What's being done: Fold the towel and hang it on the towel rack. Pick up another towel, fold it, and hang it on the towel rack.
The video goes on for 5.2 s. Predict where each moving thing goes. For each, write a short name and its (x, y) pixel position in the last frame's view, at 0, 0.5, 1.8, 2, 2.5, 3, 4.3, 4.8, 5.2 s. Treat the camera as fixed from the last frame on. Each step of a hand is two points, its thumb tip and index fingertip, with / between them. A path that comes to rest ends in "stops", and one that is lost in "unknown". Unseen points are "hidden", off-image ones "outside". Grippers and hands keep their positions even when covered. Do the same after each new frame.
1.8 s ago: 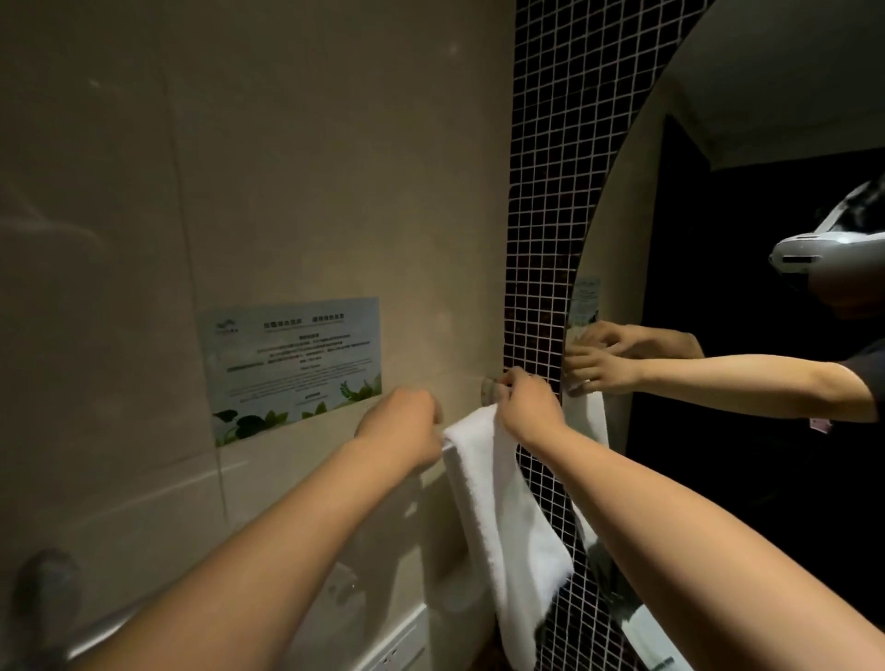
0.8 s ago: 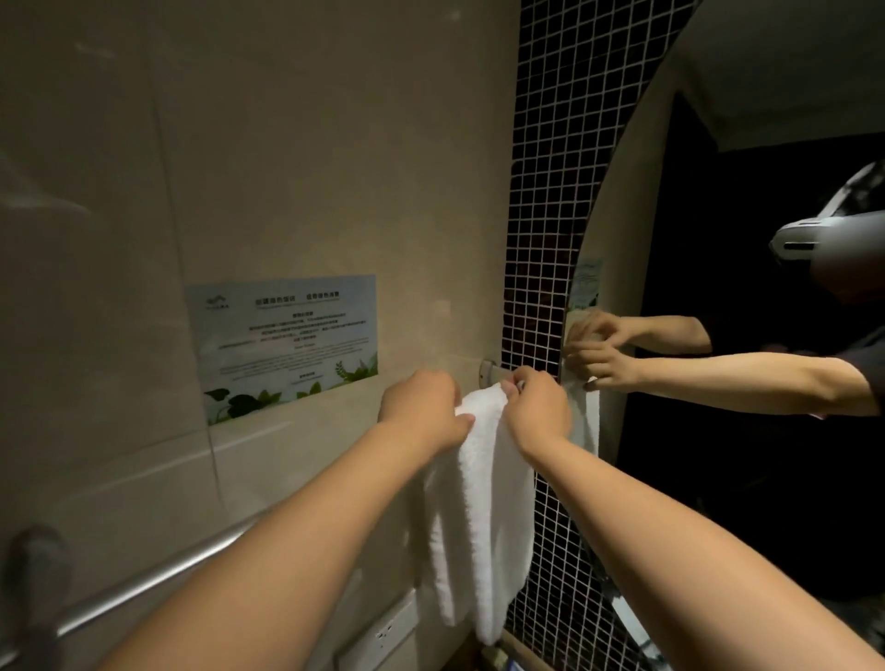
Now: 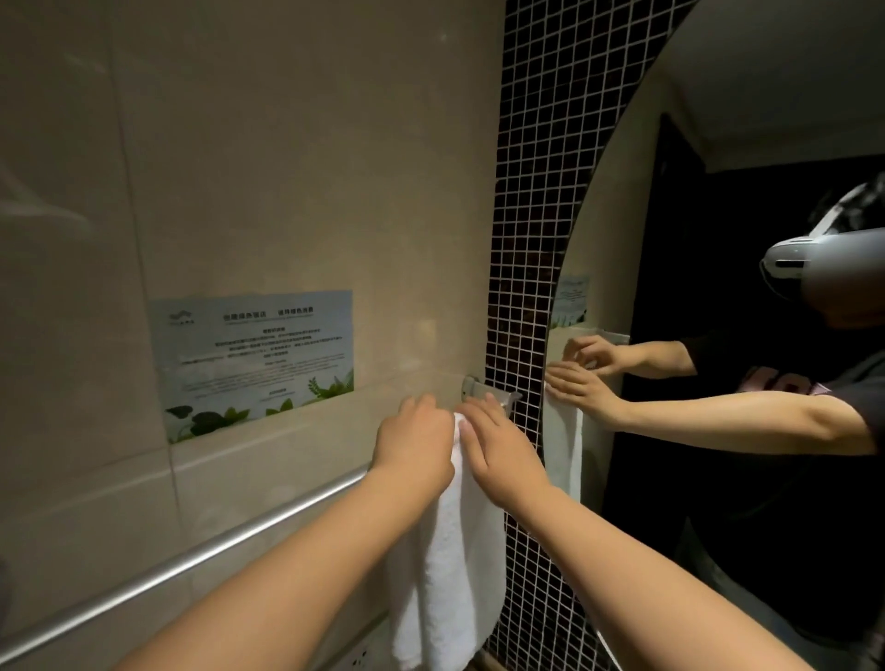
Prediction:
white hand towel: (448, 551) (446, 543) (455, 428) stops
white hand towel: hidden hidden hidden hidden outside outside (684, 555) hidden hidden
left hand: (439, 435)/(441, 423) (434, 426)/(443, 424) (679, 602)/(629, 549) outside outside outside (585, 369)/(617, 354) (814, 377)/(770, 261) (663, 415)/(705, 407)
right hand: (466, 424)/(459, 412) (463, 429)/(456, 412) (709, 599)/(676, 539) outside outside outside (674, 311)/(654, 231) (820, 226)/(812, 152) outside

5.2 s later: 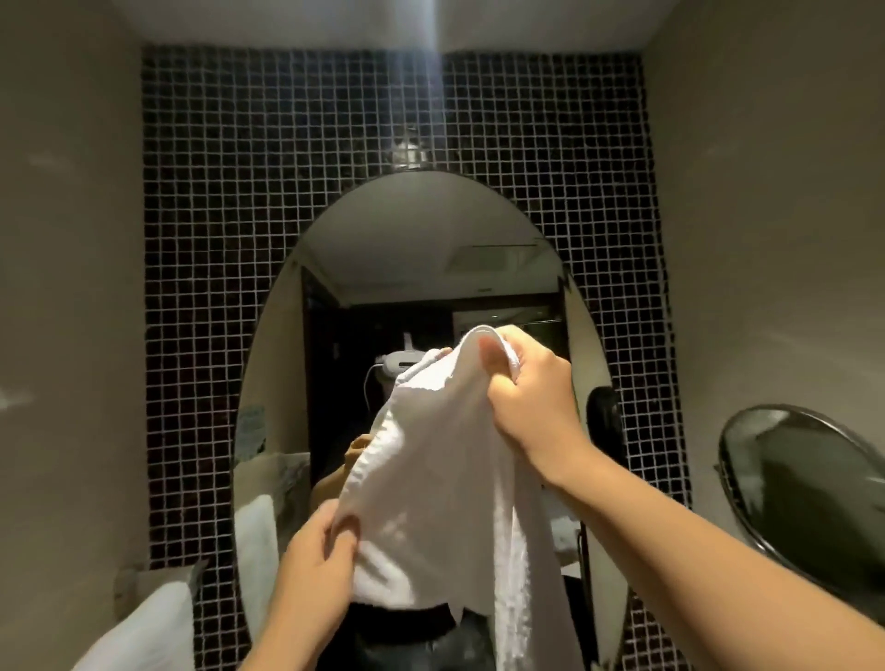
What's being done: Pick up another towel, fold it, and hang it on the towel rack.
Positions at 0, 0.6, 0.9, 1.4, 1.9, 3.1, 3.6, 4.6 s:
white hand towel: (454, 498) (380, 590) (350, 563) (368, 667) (439, 633) outside outside outside
left hand: (351, 523)/(376, 504) (312, 420)/(338, 382) (299, 376)/(310, 379) (323, 489)/(346, 454) (309, 423)/(339, 420) (440, 457)/(426, 407) (439, 601)/(453, 532) (407, 530)/(411, 502)
right hand: (491, 350)/(476, 359) (479, 350)/(476, 384) (494, 331)/(476, 355) (528, 366)/(515, 390) (537, 348)/(546, 392) (436, 449)/(430, 452) (478, 442)/(469, 435) (523, 482)/(521, 483)

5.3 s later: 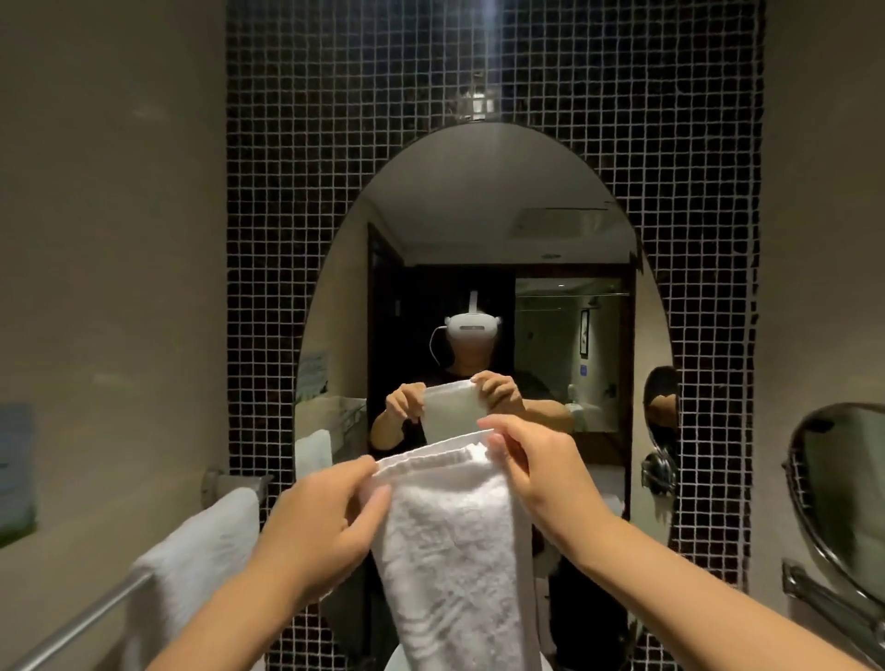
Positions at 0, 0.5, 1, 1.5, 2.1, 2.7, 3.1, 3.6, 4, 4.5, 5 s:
white hand towel: (454, 560) outside outside outside outside outside outside outside outside outside outside
left hand: (389, 487)/(371, 510) outside unknown
right hand: (489, 435)/(478, 424) (213, 480)/(228, 478) outside outside outside outside outside/(82, 640) (30, 626)/(24, 640) (112, 600)/(103, 591) (97, 596)/(89, 597) (210, 597)/(180, 548)

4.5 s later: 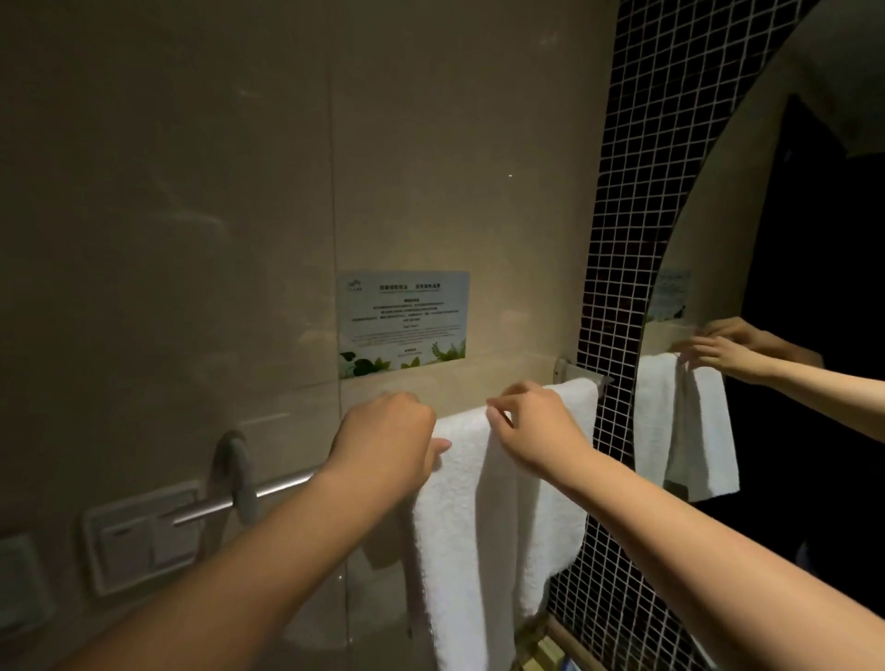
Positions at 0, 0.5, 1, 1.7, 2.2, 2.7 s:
white hand towel: (463, 542) (453, 528) (482, 540) (464, 535) (441, 544) (433, 559)
left hand: (446, 432)/(419, 432) (423, 436)/(449, 411) (509, 460)/(458, 415) (497, 461)/(489, 384) (488, 461)/(475, 390) (473, 469)/(461, 397)
right hand: (491, 409)/(486, 410) (555, 446)/(538, 402) (564, 434)/(521, 390) (563, 442)/(533, 383) (548, 454)/(521, 391) (541, 461)/(511, 394)

